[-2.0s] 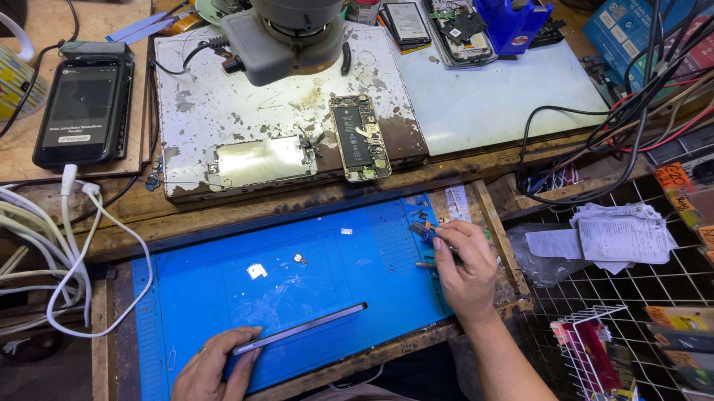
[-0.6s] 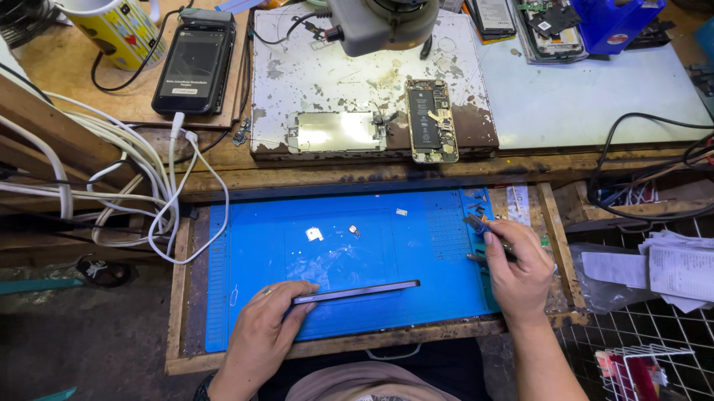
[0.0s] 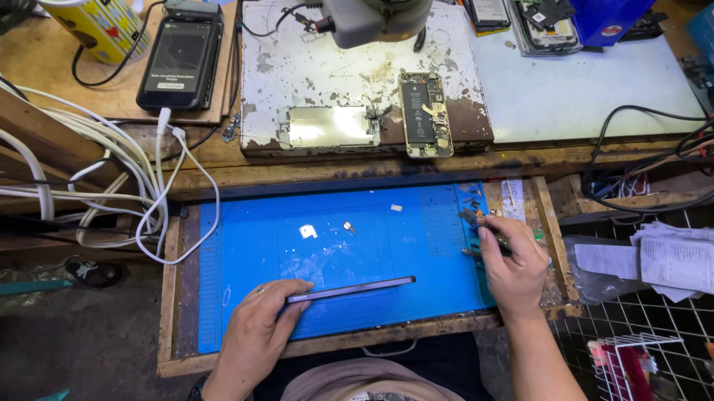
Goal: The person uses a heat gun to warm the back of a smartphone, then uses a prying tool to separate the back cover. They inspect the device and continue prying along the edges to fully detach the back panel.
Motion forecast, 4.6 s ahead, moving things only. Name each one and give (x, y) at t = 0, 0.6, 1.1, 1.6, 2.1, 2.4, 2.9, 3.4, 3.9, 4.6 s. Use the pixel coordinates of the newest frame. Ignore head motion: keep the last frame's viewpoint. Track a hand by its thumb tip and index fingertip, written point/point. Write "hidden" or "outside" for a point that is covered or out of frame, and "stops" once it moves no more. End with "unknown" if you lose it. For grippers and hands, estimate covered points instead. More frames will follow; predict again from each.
black smartphone: (350, 290) (340, 280) (343, 287) (347, 286) (345, 289) (345, 290) (345, 290) (350, 291) (355, 294) (365, 313)
left hand: (306, 305)/(303, 290) (303, 298)/(299, 266) (305, 300)/(304, 269) (307, 300)/(305, 266) (306, 304)/(305, 272) (307, 304)/(304, 272) (306, 303)/(305, 271) (311, 303)/(308, 269) (313, 306)/(311, 281) (310, 322)/(309, 306)
right hand: (482, 229)/(489, 218) (479, 235)/(485, 224) (473, 242)/(479, 231) (474, 245)/(480, 233) (488, 240)/(496, 230) (490, 246)/(497, 235) (485, 250)/(491, 239) (484, 254)/(489, 243) (451, 281)/(457, 264) (425, 322)/(427, 308)

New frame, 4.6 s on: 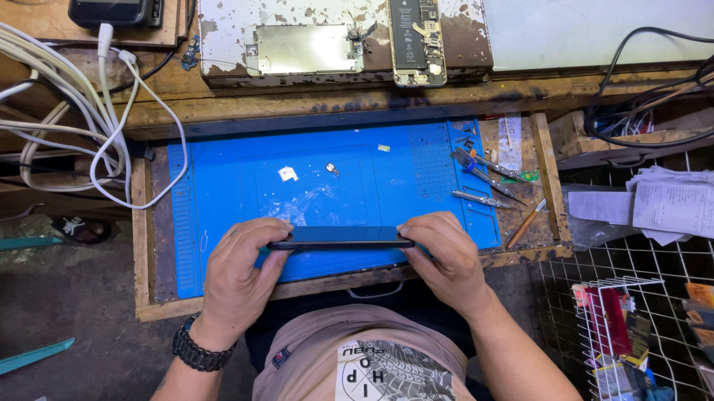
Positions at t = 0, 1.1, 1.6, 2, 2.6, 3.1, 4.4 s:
black smartphone: (340, 239) (313, 242) (313, 232) (303, 222) (309, 230) (306, 225) (306, 232)
left hand: (284, 250)/(280, 232) (256, 254)/(234, 225) (264, 237)/(240, 182) (300, 249)/(243, 163) (272, 227)/(294, 199) (292, 229)/(270, 186) (295, 250)/(280, 177)
right hand: (404, 249)/(405, 233) (378, 244)/(382, 227) (383, 236)/(380, 200) (380, 240)/(362, 224) (391, 253)/(371, 247) (390, 240)/(368, 235) (390, 256)/(371, 231)

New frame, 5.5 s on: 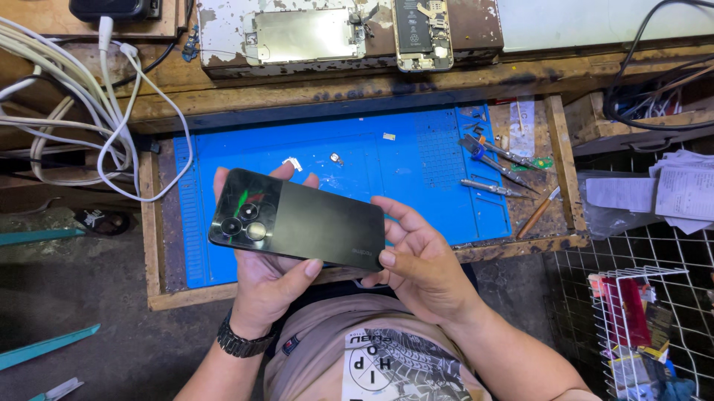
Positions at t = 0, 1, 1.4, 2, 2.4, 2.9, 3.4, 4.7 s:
black smartphone: (298, 222) (302, 214) (305, 215) (312, 208) (324, 219) (319, 214) (318, 208) (311, 214)
left hand: (318, 260)/(227, 169) (324, 247)/(232, 168) (320, 226)/(245, 161) (331, 221)/(280, 160) (342, 230)/(299, 161) (340, 225)/(289, 155) (345, 223)/(276, 158) (334, 218)/(280, 157)
right hand: (385, 253)/(371, 201) (382, 243)/(362, 208) (367, 267)/(347, 235) (356, 272)/(338, 243) (345, 215)/(333, 173) (344, 205)/(331, 166) (347, 194)/(332, 168) (342, 287)/(326, 232)

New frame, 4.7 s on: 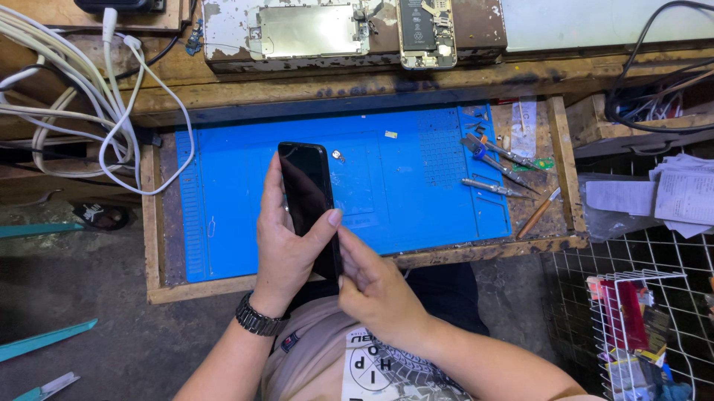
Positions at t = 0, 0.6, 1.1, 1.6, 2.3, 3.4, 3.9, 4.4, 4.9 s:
black smartphone: (311, 208) (299, 210) (289, 212) (311, 233) (305, 231) (320, 220) (298, 208) (287, 222) (301, 228)
left hand: (334, 212)/(281, 151) (316, 206)/(271, 154) (288, 204)/(269, 169) (338, 273)/(314, 205) (338, 263)/(324, 201) (345, 249)/(288, 180) (324, 250)/(255, 170) (330, 256)/(253, 184) (335, 263)/(264, 190)
right hand: (341, 282)/(326, 227) (334, 283)/(322, 238) (338, 273)/(333, 241) (377, 238)/(359, 211) (370, 257)/(350, 204) (367, 252)/(339, 213) (325, 241)/(321, 203) (319, 262)/(312, 229) (355, 280)/(339, 237)

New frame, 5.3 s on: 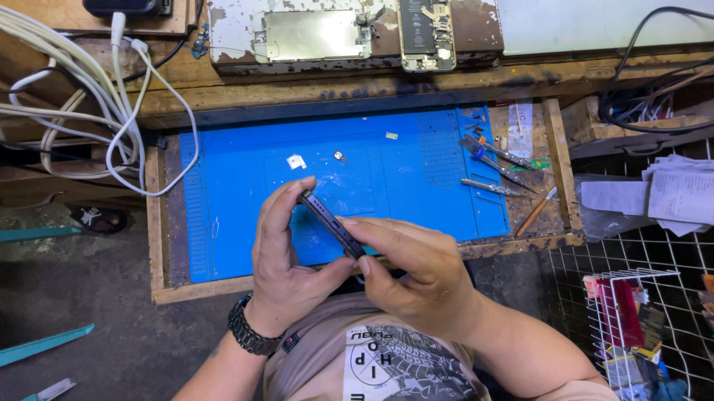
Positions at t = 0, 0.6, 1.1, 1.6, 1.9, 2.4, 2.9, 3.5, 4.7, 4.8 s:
black smartphone: (331, 226) (334, 221) (310, 213) (291, 207) (298, 208) (295, 210) (287, 213) (300, 192) (333, 196) (334, 196)
left hand: (351, 254)/(297, 184) (357, 251)/(298, 179) (344, 245)/(340, 215) (303, 229)/(234, 158) (320, 225)/(245, 153) (314, 228)/(246, 152) (307, 236)/(236, 154) (333, 231)/(260, 132) (352, 230)/(336, 144) (352, 229)/(337, 145)
right hand: (363, 260)/(349, 222) (369, 246)/(357, 212) (375, 238)/(355, 210) (365, 247)/(353, 231) (365, 243)/(354, 230) (360, 251)/(345, 231) (347, 254)/(335, 239) (353, 223)/(340, 174) (368, 197)/(363, 165) (370, 195)/(363, 165)

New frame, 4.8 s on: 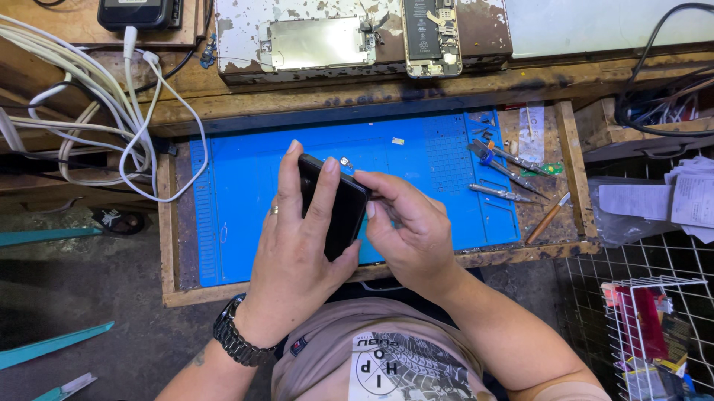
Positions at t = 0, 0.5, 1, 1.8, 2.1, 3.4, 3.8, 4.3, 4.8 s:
black smartphone: (331, 208) (330, 205) (327, 204) (320, 204) (321, 203) (333, 218) (336, 225) stops
left hand: (351, 241)/(331, 158) (343, 235)/(337, 162) (343, 237)/(333, 166) (339, 239)/(324, 166) (337, 240)/(324, 169) (330, 232)/(347, 193) (335, 240)/(354, 206) (336, 247)/(355, 214) (334, 251)/(354, 222)
right hand: (369, 207)/(361, 176) (374, 202)/(357, 177) (368, 201)/(346, 170) (358, 194)/(323, 171) (352, 191)/(329, 181) (407, 218)/(394, 204) (409, 226)/(394, 218) (409, 234)/(391, 227) (409, 238)/(395, 232)

